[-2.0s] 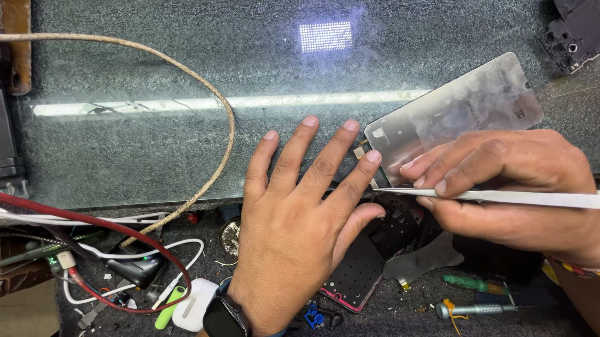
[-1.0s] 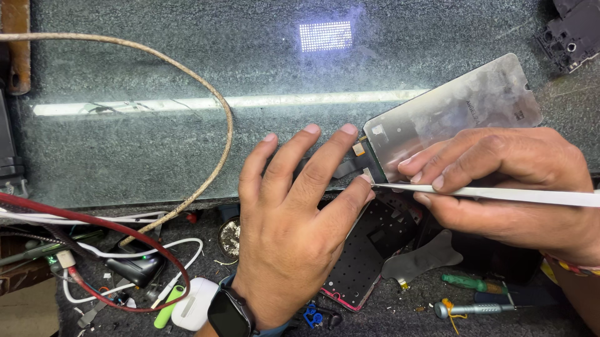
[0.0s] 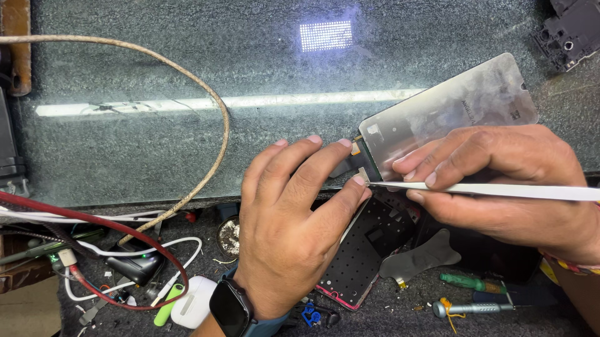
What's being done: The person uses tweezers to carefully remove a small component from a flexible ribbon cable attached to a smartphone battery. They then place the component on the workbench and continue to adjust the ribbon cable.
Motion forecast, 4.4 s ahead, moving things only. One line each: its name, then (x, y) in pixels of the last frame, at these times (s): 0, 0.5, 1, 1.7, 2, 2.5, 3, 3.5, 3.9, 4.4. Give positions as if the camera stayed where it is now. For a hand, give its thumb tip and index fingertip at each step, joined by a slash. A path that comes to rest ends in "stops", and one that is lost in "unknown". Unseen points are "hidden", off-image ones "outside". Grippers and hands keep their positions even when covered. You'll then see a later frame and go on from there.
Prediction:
silver phone display panel with ribbon cable: (445, 117) (447, 116) (449, 117) (447, 118) (448, 119) (446, 120) (447, 130) (433, 142) (424, 141) (428, 139)
metal tweezers: (486, 189) (491, 183) (488, 187) (486, 188) (490, 184) (482, 177) outside outside outside (561, 217)
left hand: (364, 201)/(362, 180) (366, 201)/(360, 180) (368, 199)/(362, 180) (367, 198)/(359, 179) (366, 198)/(358, 179) (364, 198)/(356, 180) (374, 204)/(380, 169) (385, 206)/(368, 178) (398, 213)/(403, 179) (391, 207)/(408, 176)
right hand: (422, 197)/(438, 188) (426, 196)/(439, 187) (421, 198)/(432, 187) (421, 195)/(435, 189) (429, 197)/(439, 189) (420, 187)/(433, 176) (522, 145)/(534, 115) (539, 171)/(568, 166) (523, 175)/(564, 158) (483, 191)/(510, 184)

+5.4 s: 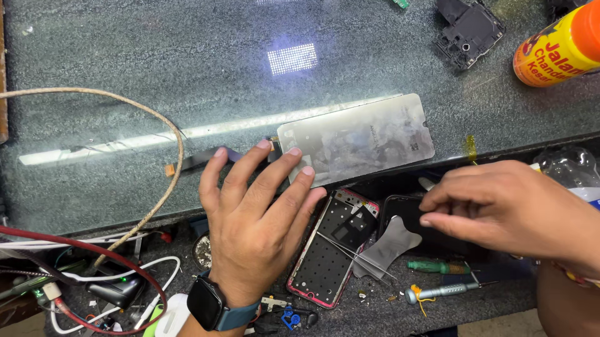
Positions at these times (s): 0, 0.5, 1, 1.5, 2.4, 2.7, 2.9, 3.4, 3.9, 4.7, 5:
silver phone display panel with ribbon cable: (355, 141) (353, 136) (357, 121) (349, 120) (340, 104) stops
metal tweezers: (356, 257) (348, 265) (360, 302) (415, 231) (350, 163) (348, 165) (351, 164) (353, 162) (353, 160) (358, 160) (359, 161)
left hand: (318, 194)/(307, 172) (334, 209)/(312, 179) (324, 212)/(305, 159) (306, 199)/(299, 180) (298, 198)/(295, 184) (300, 198)/(295, 184) stops
right hand: (427, 227)/(422, 210) (364, 295)/(382, 274) (389, 304)/(398, 295) (406, 236)/(429, 224) (339, 183)/(351, 174) (340, 188)/(354, 179) (337, 183)/(351, 176) (339, 185)/(348, 176) stops

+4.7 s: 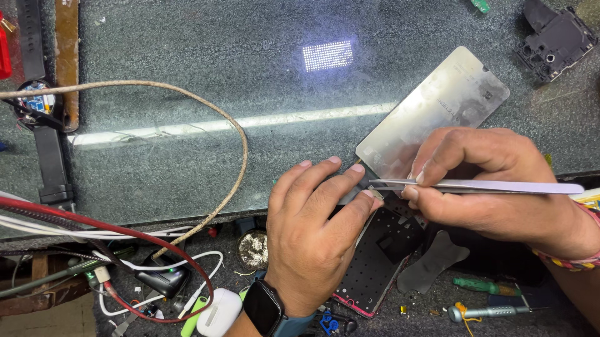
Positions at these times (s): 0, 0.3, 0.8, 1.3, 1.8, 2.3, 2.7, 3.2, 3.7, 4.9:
metal tweezers: (475, 186) (475, 187) (476, 187) (472, 184) (470, 185) (472, 186) (472, 185) (475, 184) (471, 185) (475, 167)
right hand: (415, 199)/(424, 191) (418, 200)/(427, 194) (416, 200)/(427, 194) (414, 197)/(426, 188) (418, 199)/(425, 193) (419, 198)/(429, 195) (416, 199)/(426, 193) (413, 198)/(423, 194) (416, 198)/(422, 196) (432, 181)/(439, 177)

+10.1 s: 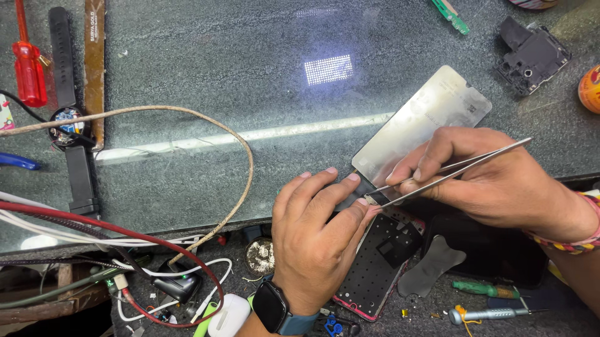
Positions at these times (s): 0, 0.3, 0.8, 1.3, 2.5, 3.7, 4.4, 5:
metal tweezers: (454, 171) (451, 174) (447, 175) stops

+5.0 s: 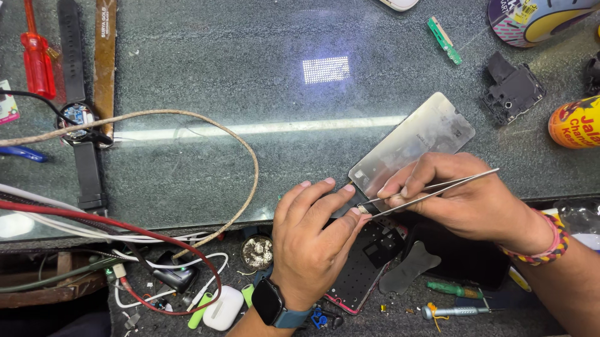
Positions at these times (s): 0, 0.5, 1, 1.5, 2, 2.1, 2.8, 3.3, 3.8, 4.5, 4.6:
metal tweezers: (433, 192) (432, 193) (433, 192) (456, 197) (448, 208) (440, 207) (439, 202) (433, 204) stops
left hand: (366, 221)/(357, 214) (365, 220)/(356, 215) (367, 222)/(357, 214) (355, 226)/(360, 214) (353, 224)/(359, 212) (355, 223)/(359, 212) stops
right hand: (402, 203)/(415, 198) (402, 204)/(414, 199) (403, 204)/(414, 199) (422, 201)/(434, 199) (417, 218)/(434, 209) (414, 217)/(425, 205) (416, 209)/(428, 205) (404, 211)/(418, 209) (406, 209)/(422, 209) (408, 210)/(425, 208) (408, 213)/(428, 209)

